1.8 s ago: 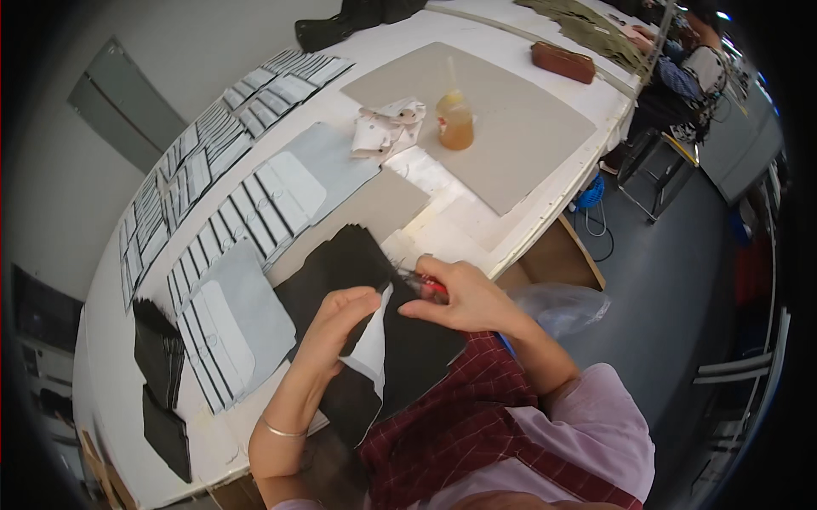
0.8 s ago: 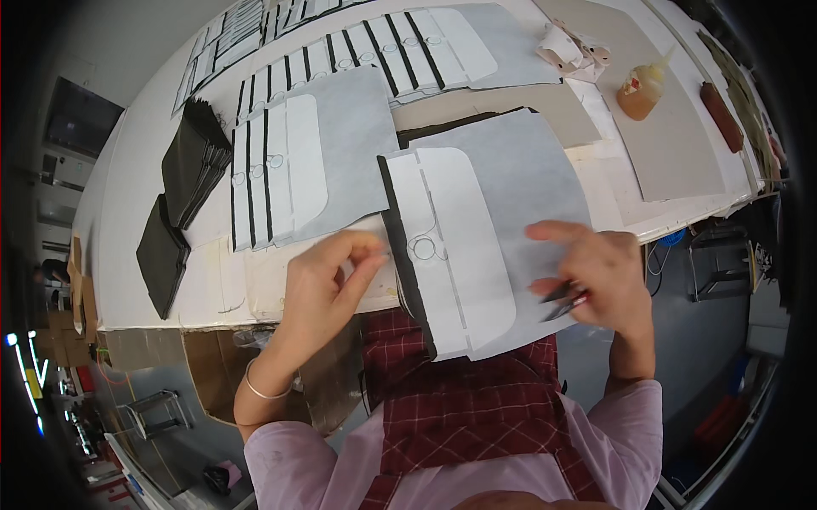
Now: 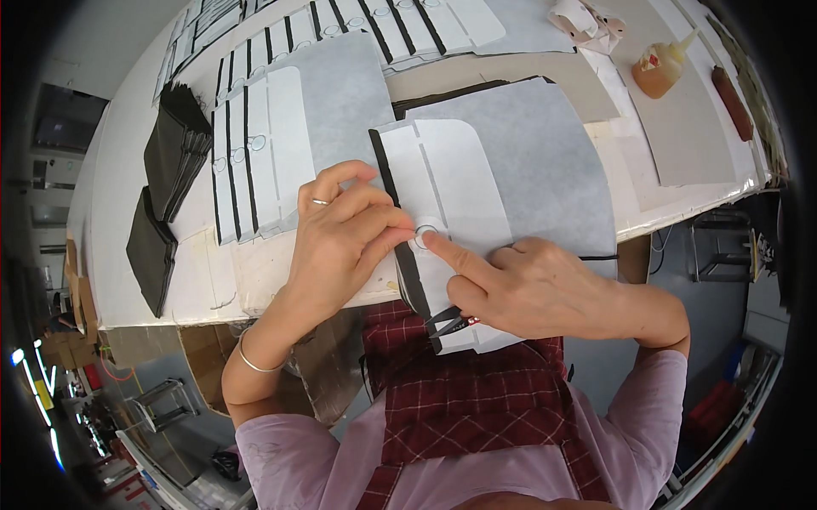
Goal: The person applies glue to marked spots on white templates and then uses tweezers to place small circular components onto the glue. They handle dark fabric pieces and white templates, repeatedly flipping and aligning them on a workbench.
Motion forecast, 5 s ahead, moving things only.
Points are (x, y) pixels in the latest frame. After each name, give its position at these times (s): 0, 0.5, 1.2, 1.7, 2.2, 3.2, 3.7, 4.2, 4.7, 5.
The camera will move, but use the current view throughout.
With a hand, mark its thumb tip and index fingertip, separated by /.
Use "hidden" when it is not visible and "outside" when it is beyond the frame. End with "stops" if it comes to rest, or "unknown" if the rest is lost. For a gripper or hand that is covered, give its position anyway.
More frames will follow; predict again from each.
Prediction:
red-handled thread snips: (462, 320) (460, 318) (461, 318) (462, 319) (464, 319) (465, 318) (514, 270) (445, 189) (438, 188) (438, 185)
left hand: (402, 236)/(398, 222) (401, 229)/(394, 220) (408, 229)/(402, 219) (409, 230)/(405, 221) (407, 224)/(399, 213) (348, 216)/(336, 210) (388, 239)/(383, 231) (393, 216)/(386, 209) stops
right hand: (480, 289)/(492, 286) (482, 292)/(493, 285) (478, 289)/(491, 287) (481, 290)/(490, 284) (479, 289)/(490, 285) (479, 291)/(494, 284) (495, 296)/(518, 258) (444, 210)/(488, 184) (434, 205)/(478, 181) (439, 204)/(476, 179)

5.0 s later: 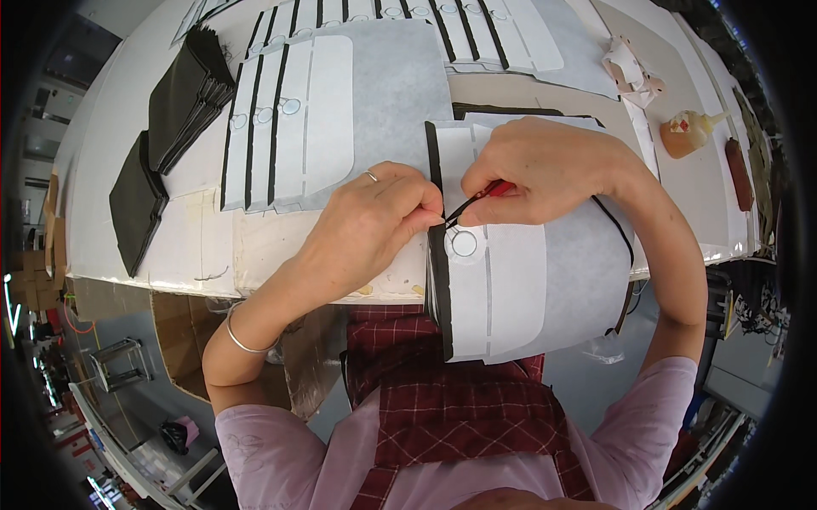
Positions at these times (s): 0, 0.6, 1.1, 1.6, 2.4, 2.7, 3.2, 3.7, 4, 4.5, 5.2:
red-handled thread snips: (481, 196) (479, 195) (655, 204) (715, 242) (537, 67) (671, 175) (649, 238) (635, 236) (627, 229) (646, 230) (624, 223)
dark fabric panel with white backing: (534, 237) (534, 237) (532, 234) (569, 233) (398, 111) (414, 102) stops
left hand: (434, 219)/(426, 208) (433, 219)/(422, 207) (269, 359)/(259, 328) (441, 322)/(440, 344) (298, 182)/(277, 215) (489, 202)/(498, 185) (601, 212)/(594, 199) (602, 216)/(598, 204) (600, 200)/(585, 201) (601, 215)/(594, 206) (595, 202)/(585, 204)
right hand: (480, 215)/(518, 199) (470, 216)/(516, 200) (619, 232)/(657, 222) (666, 216)/(700, 241) (514, 88)/(545, 83) (663, 186)/(660, 187) (640, 243)/(644, 235) (627, 244)/(631, 238) (616, 234)/(624, 230) (639, 239)/(640, 234) (614, 227)/(624, 222)

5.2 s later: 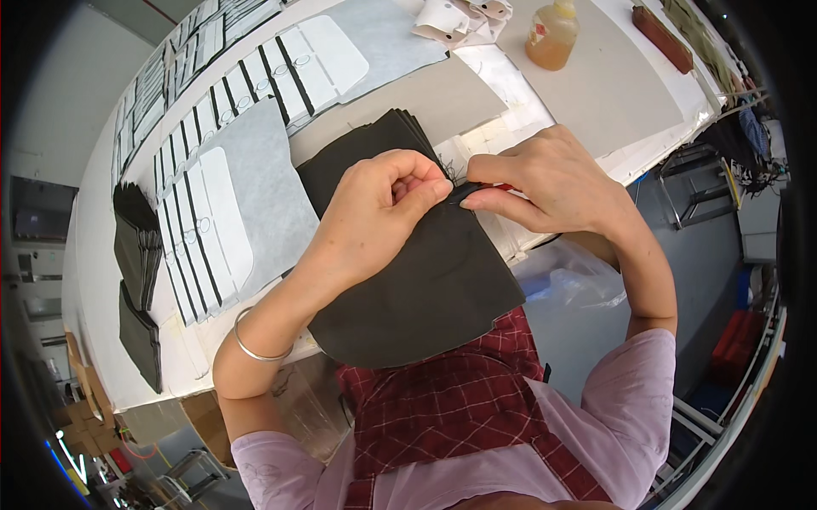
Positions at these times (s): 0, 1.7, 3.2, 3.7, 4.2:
red-handled thread snips: (488, 190) (539, 270) (555, 265) (539, 225) (551, 260)
dark fabric panel with white backing: (244, 200) (244, 200) (234, 205) (244, 168) (231, 175)
dark fabric panel with white backing: (411, 249) (397, 245) (408, 265) (387, 244) (384, 246)
stack of dark fabric panels: (411, 251) (397, 248) (410, 267) (389, 246) (386, 254)
fanned pile of white-backed panels: (217, 219) (217, 219) (216, 230) (215, 197) (204, 201)
left hand: (440, 189)/(434, 196) (341, 347)/(359, 352) (269, 243)/(255, 205) (285, 162)/(278, 129) (283, 155)/(279, 151)
right hand: (470, 204)/(493, 186) (481, 280)/(531, 275) (495, 285)/(545, 272) (477, 243)/(529, 241) (500, 249)/(532, 251)

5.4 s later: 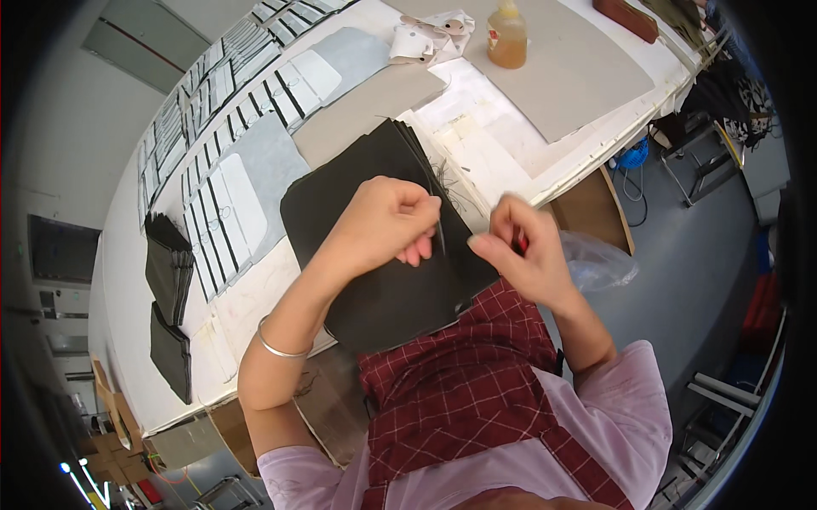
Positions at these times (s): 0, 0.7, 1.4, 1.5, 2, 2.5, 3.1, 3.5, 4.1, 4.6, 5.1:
red-handled thread snips: (521, 241) (458, 295) (395, 343) (399, 344) (408, 348) (395, 345) stops
dark fabric panel with white backing: (386, 242) (339, 207) (377, 257) stops
left hand: (440, 202)/(422, 234) (185, 239)/(208, 241) (324, 280)/(314, 273) (302, 281)/(290, 270) (350, 278)/(343, 273) (317, 284)/(309, 246) (325, 299)/(322, 292) (325, 297)/(318, 292) (327, 294)/(321, 291) (328, 293)/(318, 289) (339, 283)/(329, 278)
right hand: (463, 250)/(497, 245) (507, 175)/(534, 180) (402, 321)/(395, 309) (405, 325)/(401, 313) (415, 324)/(410, 316) (405, 331)/(409, 313) (399, 324)/(410, 311) (401, 328)/(406, 313) stops

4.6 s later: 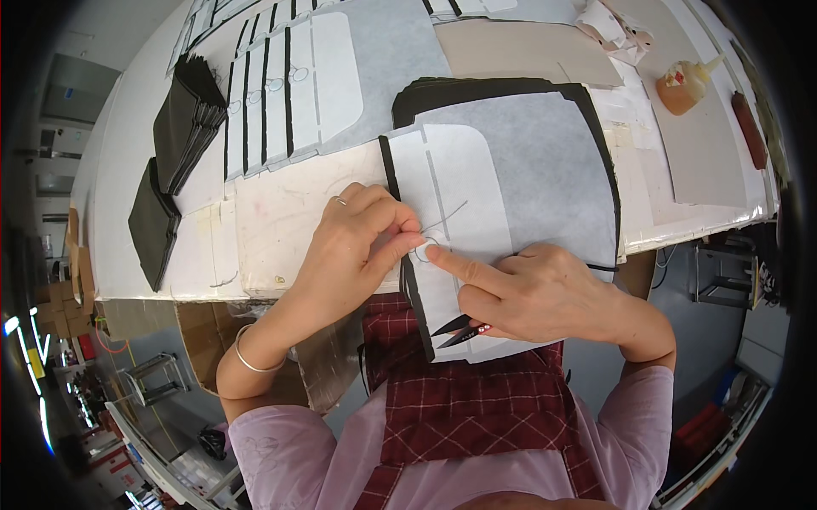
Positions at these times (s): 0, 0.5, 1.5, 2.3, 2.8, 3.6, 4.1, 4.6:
red-handled thread snips: (467, 328) (469, 327) (461, 195) (447, 192) (469, 176) (337, 211) (309, 228) (307, 230)
dark fabric panel with white backing: (506, 221) (506, 221) (506, 221) (506, 221) (484, 224) (354, 253) stops
left hand: (414, 235)/(403, 224) (430, 227)/(421, 217) (396, 229)/(395, 216) (401, 223)/(397, 212) (336, 264)/(332, 260) (241, 214)/(248, 216) (237, 224)/(243, 224) (227, 240)/(232, 240)
right hand: (478, 312)/(502, 301) (484, 310)/(495, 298) (455, 231)/(482, 193) (437, 221)/(488, 189) (459, 202)/(499, 175) (329, 239)/(363, 209) (299, 249)/(333, 231) (299, 251)/(332, 231)

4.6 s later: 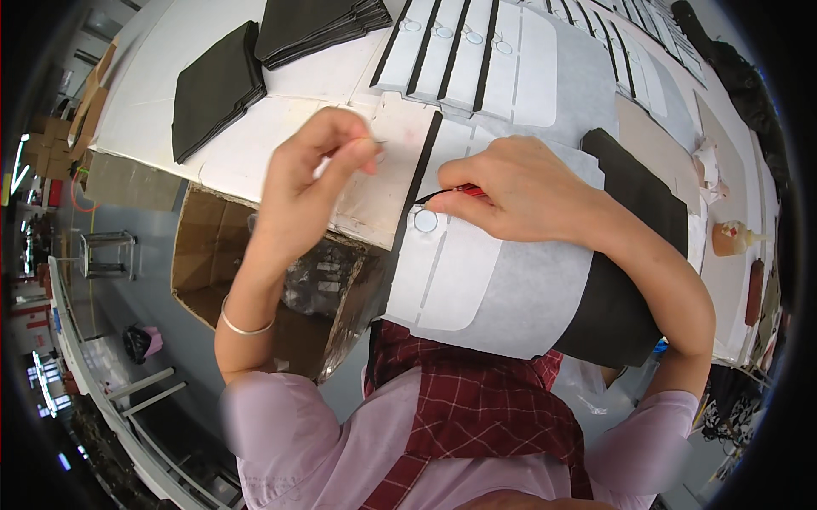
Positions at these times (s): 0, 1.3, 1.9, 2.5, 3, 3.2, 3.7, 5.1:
red-handled thread snips: (460, 191) (719, 180) (727, 226) (698, 321) (678, 309) (673, 304) (666, 295) (626, 366)
dark fabric panel with white backing: (499, 236) (578, 101) (569, 90) (600, 102) stops
dark fabric panel with white backing: (623, 291) (623, 291) (623, 291) (623, 291) (623, 291) (623, 291) (623, 291) (618, 265)
left hand: (361, 148)/(360, 152) (529, 84)/(494, 103) (516, 84)/(482, 98) (649, 248)/(656, 238) (663, 264)/(657, 260) (661, 261)/(654, 259) (663, 263)/(657, 258) (657, 288)/(634, 292)
right hand: (444, 208)/(479, 206) (712, 172)/(707, 199) (718, 225)/(710, 240) (693, 319)/(695, 318) (673, 312)/(675, 308) (670, 308)/(669, 306) (662, 293)/(662, 294) (614, 352)/(646, 318)

